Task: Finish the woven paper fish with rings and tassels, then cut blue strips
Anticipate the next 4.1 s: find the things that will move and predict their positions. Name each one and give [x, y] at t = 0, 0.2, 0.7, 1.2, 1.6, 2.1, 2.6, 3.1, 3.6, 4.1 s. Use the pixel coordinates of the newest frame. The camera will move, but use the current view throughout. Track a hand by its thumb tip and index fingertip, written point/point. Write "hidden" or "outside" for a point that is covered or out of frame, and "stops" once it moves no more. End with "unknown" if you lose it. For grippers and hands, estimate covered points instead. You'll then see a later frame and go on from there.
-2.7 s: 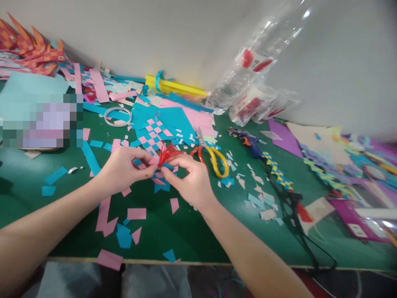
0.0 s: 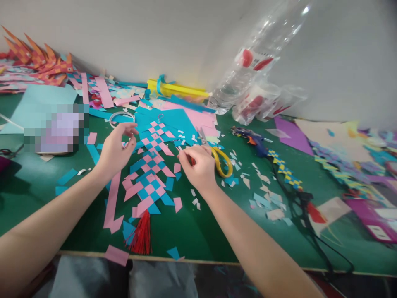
pink and blue woven paper fish with red tassel: [152, 165] [152, 165] [152, 165] [152, 164] [153, 166] [151, 153] [151, 141] [150, 140] [151, 143] [151, 134]
left hand: [134, 139]/[139, 128] [148, 147]/[152, 139] [156, 124]/[154, 120] [155, 130]/[154, 121] [150, 131]/[152, 117] [146, 112]/[142, 99] [131, 103]/[128, 93] [128, 104]/[125, 95] [133, 105]/[129, 99] unknown
right hand: [182, 152]/[182, 164] [181, 153]/[183, 165] [179, 153]/[182, 166] [179, 154]/[180, 167] [180, 154]/[180, 165] [173, 156]/[178, 139] [167, 156]/[174, 136] [167, 155]/[166, 142] [161, 160]/[162, 153] [168, 159]/[169, 152]

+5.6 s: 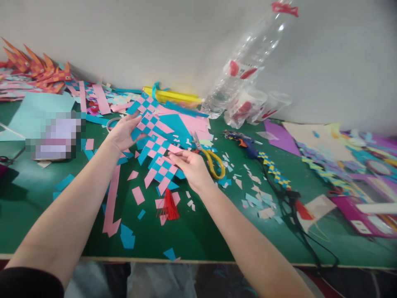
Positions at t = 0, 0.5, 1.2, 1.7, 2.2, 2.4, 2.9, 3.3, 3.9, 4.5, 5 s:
pink and blue woven paper fish with red tassel: [155, 142] [150, 138] [149, 137] [144, 135] [143, 129] [145, 127] [152, 124] [154, 122] [159, 123] [159, 121] [149, 117]
left hand: [141, 117]/[141, 114] [138, 121]/[135, 113] [138, 123]/[130, 112] [133, 118]/[125, 113] [119, 108]/[123, 111] [115, 104]/[120, 105] [120, 103]/[128, 104] [119, 94]/[135, 93] unknown
right hand: [168, 156]/[169, 155] [170, 154]/[170, 156] [172, 155]/[171, 149] [164, 166]/[161, 159] [175, 153]/[170, 149] [177, 151]/[174, 147] [178, 150]/[178, 148] [176, 151]/[178, 144] [176, 151]/[178, 145] [177, 150]/[179, 145] [181, 147]/[182, 139]

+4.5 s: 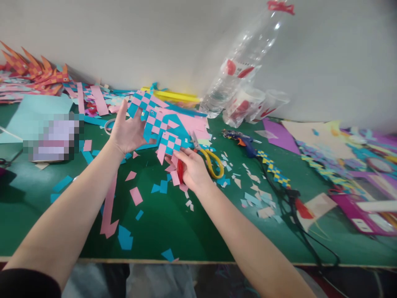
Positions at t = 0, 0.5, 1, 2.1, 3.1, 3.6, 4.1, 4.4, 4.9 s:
pink and blue woven paper fish with red tassel: [155, 121] [145, 118] [133, 116] [136, 119] [128, 76] [113, 57] [117, 91] [104, 96] [104, 96]
blue paper sheet: [174, 127] [174, 127] [174, 127] [174, 127] [174, 127] [174, 127] [174, 127] [174, 127] [160, 128]
left hand: [123, 98]/[149, 104] [111, 93]/[137, 104] [97, 99]/[116, 102] [116, 101]/[126, 106] [92, 60]/[110, 61] [81, 47]/[100, 48] [130, 91]/[121, 85] [153, 143]/[151, 127] [147, 146]/[150, 146]
right hand: [174, 150]/[177, 145] [179, 147]/[180, 139] [179, 149]/[185, 135] [178, 152]/[182, 142] [167, 167]/[166, 152] [166, 166]/[165, 147] [164, 168]/[161, 152] [167, 164]/[163, 153] [170, 161]/[167, 151]

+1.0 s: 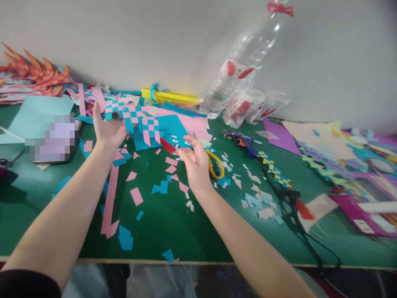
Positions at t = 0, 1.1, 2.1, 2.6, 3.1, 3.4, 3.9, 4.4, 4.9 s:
pink and blue woven paper fish with red tassel: [133, 118] [137, 120] [128, 78] [114, 59] [118, 92] [105, 97] stops
blue paper sheet: [167, 130] [167, 130] [167, 130] [167, 130] [167, 130] [167, 130] [160, 130] [185, 98] [126, 128]
left hand: [98, 100]/[117, 103] [116, 102]/[127, 107] [93, 62]/[111, 63] [82, 49]/[102, 50] [131, 92]/[122, 86] [153, 143]/[152, 127] [147, 146]/[150, 146] [142, 104]/[149, 91] [126, 150]/[125, 137]
right hand: [179, 150]/[185, 135] [178, 153]/[182, 142] [168, 167]/[166, 152] [166, 166]/[165, 148] [164, 169]/[161, 152] [167, 164]/[163, 153] [170, 162]/[167, 152] [170, 163]/[167, 152] [172, 158]/[173, 145]

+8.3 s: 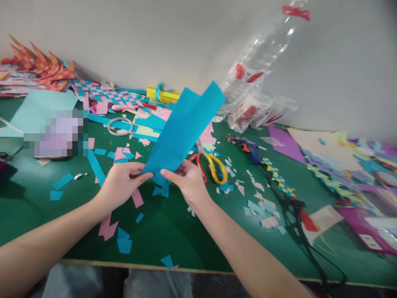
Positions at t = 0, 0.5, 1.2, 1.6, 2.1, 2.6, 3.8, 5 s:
blue paper sheet: [182, 134] [187, 121] [168, 136] [184, 146] [185, 147] [179, 150] [170, 122] [184, 127]
left hand: [154, 175]/[145, 184] [154, 172]/[150, 173] [155, 175]/[147, 180] [156, 183]/[132, 180] [156, 181]/[135, 182] [154, 185]/[135, 181] [149, 169]/[137, 177] [154, 175]/[150, 176]
right hand: [162, 170]/[165, 161] [160, 172]/[162, 167] [162, 171]/[163, 167] [169, 163]/[182, 177] [167, 163]/[171, 164] [191, 147]/[188, 151] [183, 155]/[172, 160] [169, 163]/[171, 186]

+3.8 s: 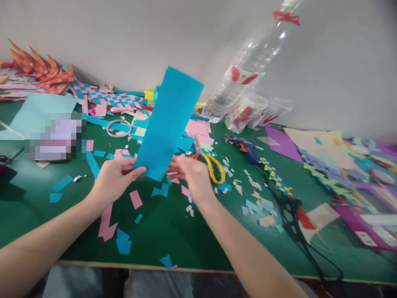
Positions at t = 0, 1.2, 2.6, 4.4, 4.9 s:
blue paper sheet: [167, 124] [181, 129] [146, 151] [127, 171] [126, 171]
left hand: [148, 170]/[136, 178] [153, 176]/[148, 177] [105, 139]/[94, 120] [158, 193]/[164, 179] [159, 192]/[164, 179]
right hand: [181, 156]/[170, 161] [167, 165]/[170, 186] [182, 153]/[186, 166] unknown

